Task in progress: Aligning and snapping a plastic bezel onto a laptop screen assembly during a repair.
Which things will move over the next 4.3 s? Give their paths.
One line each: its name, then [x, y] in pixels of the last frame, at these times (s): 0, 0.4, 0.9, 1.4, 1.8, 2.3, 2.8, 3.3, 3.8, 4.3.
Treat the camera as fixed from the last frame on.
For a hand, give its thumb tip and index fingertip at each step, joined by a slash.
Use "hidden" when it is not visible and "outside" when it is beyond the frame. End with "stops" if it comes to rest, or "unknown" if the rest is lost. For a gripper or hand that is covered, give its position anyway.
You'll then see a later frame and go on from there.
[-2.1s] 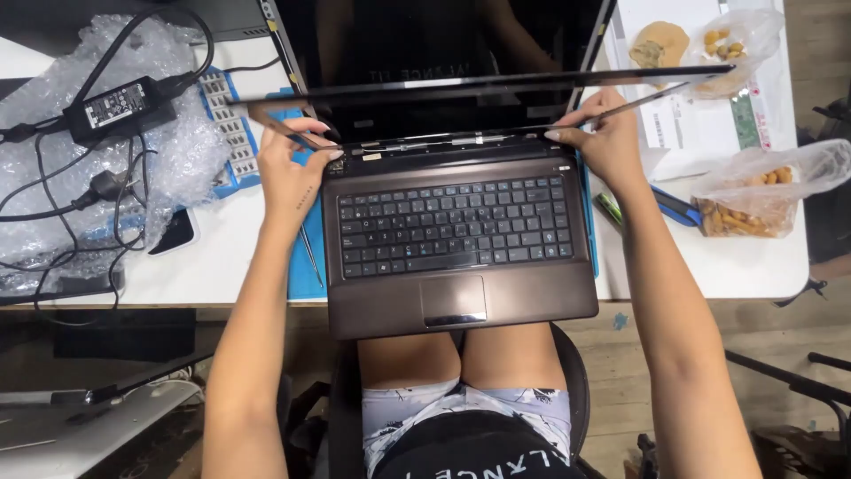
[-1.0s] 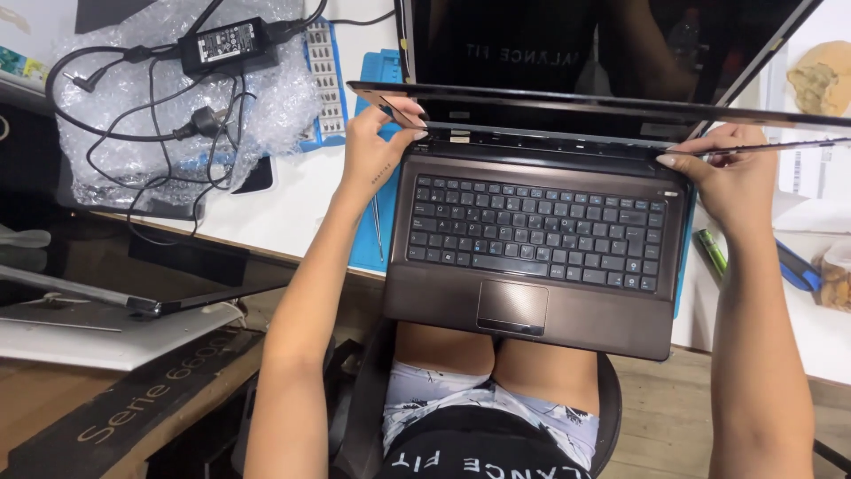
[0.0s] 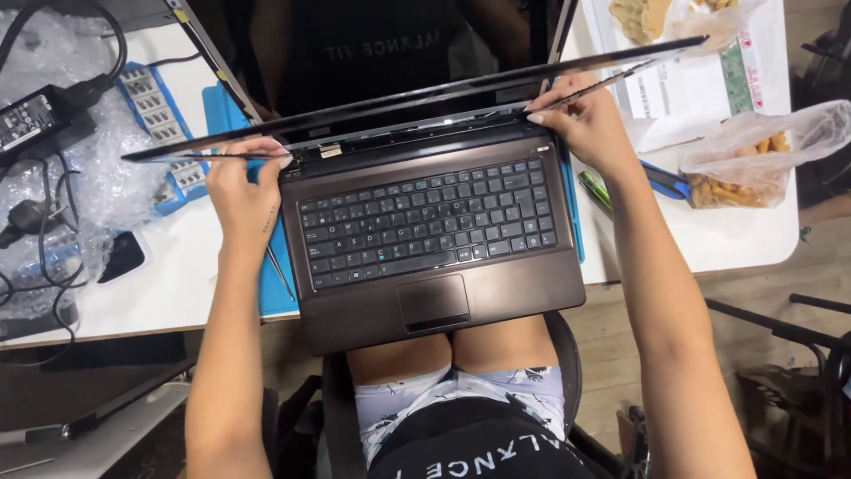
black plastic screen bezel: [415, 114] [424, 129] [432, 122] [429, 104] [434, 105] [413, 99] [410, 84] [410, 81] [388, 56] [394, 45]
left hand: [280, 157]/[280, 155] [281, 156]/[282, 154] [287, 163]/[284, 154] [288, 161]/[278, 154] [290, 159]/[282, 156] [294, 163]/[273, 151] [290, 164]/[266, 164] [293, 170]/[263, 165] stops
right hand: [530, 114]/[530, 109] [529, 117]/[559, 105] [531, 117]/[537, 114] [531, 114]/[536, 106] [532, 115]/[537, 105] [534, 122]/[551, 98] [534, 119]/[560, 107] [531, 121]/[546, 103] [522, 122]/[531, 106] [524, 122]/[538, 107]

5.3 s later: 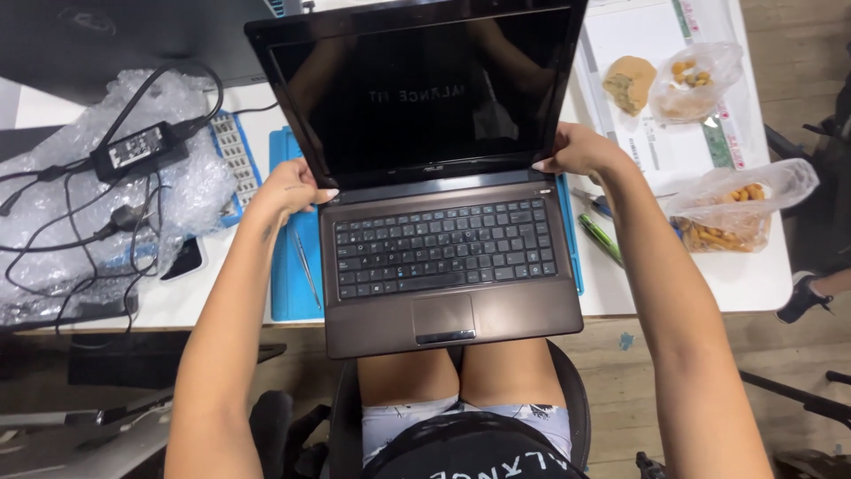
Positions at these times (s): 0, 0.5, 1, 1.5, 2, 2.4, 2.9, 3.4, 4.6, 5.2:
black plastic screen bezel: [428, 101] [432, 100] [425, 101] [427, 101] [428, 94] [423, 87] [412, 67] [409, 50] [400, 40] [397, 40]
left hand: [334, 193]/[319, 187] [336, 193]/[319, 188] [328, 71]/[322, 47] [379, 26]/[381, 8] [397, 20]/[390, 6] [397, 31]/[390, 3] [393, 24]/[385, 3] [393, 4]/outside outside outside
right hand: [537, 167]/[541, 149] [534, 173]/[538, 152] [521, 20]/outside [498, 2]/outside [495, 4]/outside [500, 24]/outside [514, 26]/[522, 2] [517, 23]/[528, 3] [510, 16]/outside [501, 12]/outside

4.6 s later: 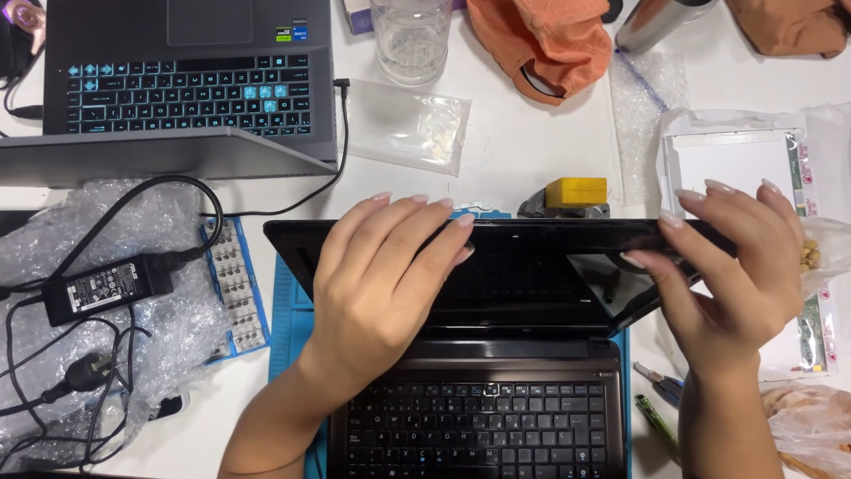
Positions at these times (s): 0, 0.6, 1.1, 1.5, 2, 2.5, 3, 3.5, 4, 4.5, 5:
black plastic screen bezel: [485, 279] [479, 273] [479, 277] [496, 297] [510, 326] [516, 318] [516, 316] [527, 318] [542, 324] stops
left hand: [464, 238]/[465, 228] [459, 225]/[457, 213] [444, 218]/[459, 210] [497, 244]/[476, 223] [502, 252]/[486, 234] [521, 269]/[506, 238] [621, 255]/[596, 246] [616, 247]/[603, 251] [717, 268]/[682, 254] [720, 255]/[703, 250] [757, 251]/[738, 254]
right hand: [638, 247]/[670, 229] [626, 236]/[657, 217] [616, 227]/[645, 207] [573, 236]/[600, 210] [547, 250]/[566, 234] [720, 224]/[727, 207] [715, 216]/[709, 212] [758, 233]/[721, 219] [775, 243]/[733, 225] [755, 232]/[728, 221] [767, 238]/[737, 225]

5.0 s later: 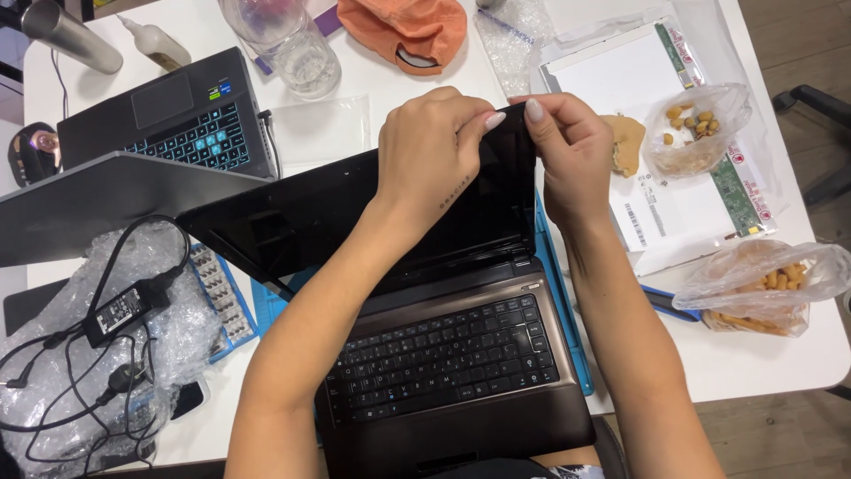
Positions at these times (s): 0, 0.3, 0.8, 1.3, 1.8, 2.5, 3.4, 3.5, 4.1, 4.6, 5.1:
black plastic screen bezel: [386, 220] [382, 220] [379, 221] [379, 223] [380, 220] [382, 217] [381, 206] [380, 210] [382, 208] [375, 219] [363, 244]
left hand: [488, 105]/[492, 115] [490, 107]/[491, 115] [506, 120]/[495, 105] [517, 118]/[504, 106] [534, 122]/[511, 110] [538, 124]/[515, 112] [541, 208]/[532, 204] [537, 209]/[526, 213] [529, 218]/[527, 217] [538, 206]/[539, 198] [380, 151]/[367, 171]
right hand: [533, 99]/[519, 98] [537, 96]/[520, 101] [536, 120]/[523, 118] [536, 124]/[527, 127] [525, 145]/[524, 140] [528, 172]/[523, 170] [536, 242]/[541, 245] [539, 246]/[552, 248] [543, 236]/[541, 228] [544, 206]/[540, 197] [421, 146]/[431, 146]

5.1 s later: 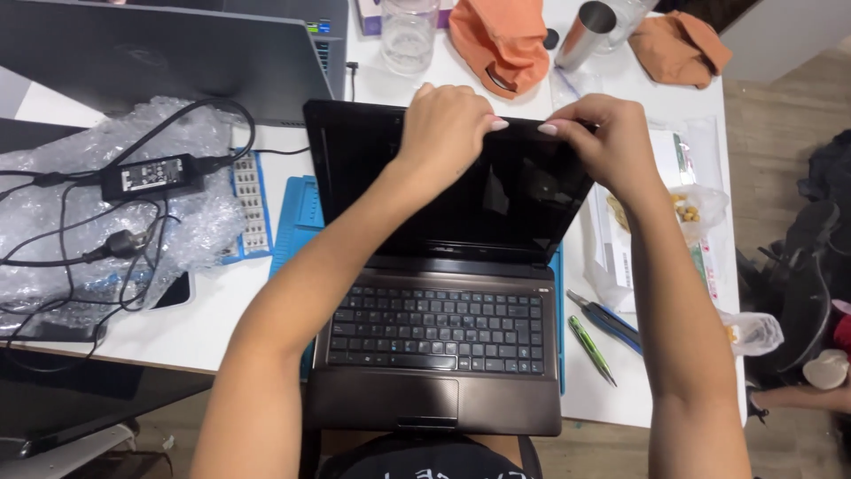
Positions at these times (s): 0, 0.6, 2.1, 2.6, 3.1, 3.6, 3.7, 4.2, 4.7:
black plastic screen bezel: [449, 189] [448, 189] [428, 186] [427, 187] [434, 179] [447, 190] [446, 190] [461, 186] [460, 180]
left hand: [502, 119]/[479, 131] [459, 117]/[461, 119] [313, 102]/[323, 97] [309, 100]/[319, 91] [313, 132]/[322, 128] [325, 165]/[329, 157] [325, 165]/[328, 159] [332, 186]/[317, 207] [335, 234]/[338, 225]
right hand: [546, 125]/[550, 129] [475, 122]/[475, 110] [355, 104]/[384, 115] [353, 100]/[380, 111] [307, 105]/[329, 106] [308, 134]/[310, 96] [308, 135]/[313, 102] [318, 143]/[319, 101] [336, 158]/[355, 123]

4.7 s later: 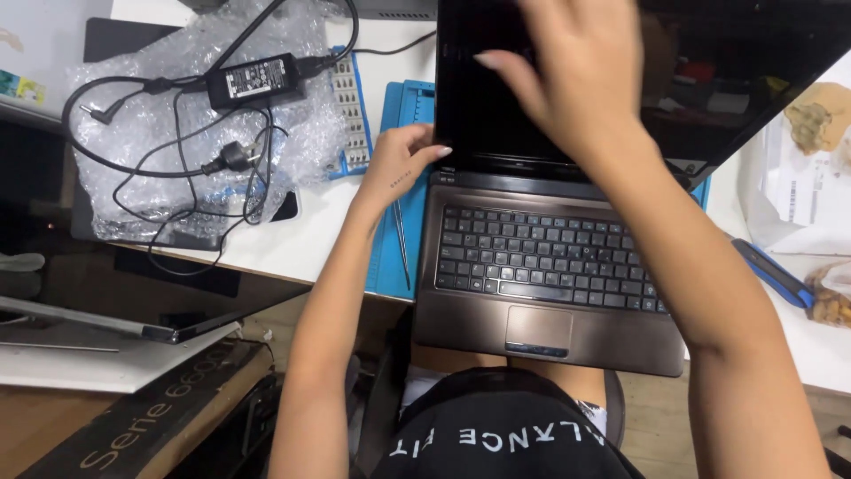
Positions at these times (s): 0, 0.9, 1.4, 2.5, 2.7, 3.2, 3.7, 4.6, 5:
black plastic screen bezel: [612, 80] [591, 99] [588, 100] [583, 100] [581, 99] [585, 84] [588, 86] [604, 72] [611, 75]
left hand: [449, 148]/[451, 137] [488, 159]/[439, 145] [497, 161]/[430, 116] [585, 190]/[586, 190] [598, 188]/[609, 182] [605, 188]/[619, 177] [606, 192]/[618, 175] [498, 164]/[440, 126] [484, 162]/[438, 135]
right hand: [482, 48]/outside [631, 177]/[730, 144] [634, 174]/[726, 153] [642, 168]/[717, 151] [656, 170]/[715, 155] [664, 180]/[709, 168] [663, 181]/[722, 148] [611, 179]/[754, 147] [580, 170]/[617, 180]

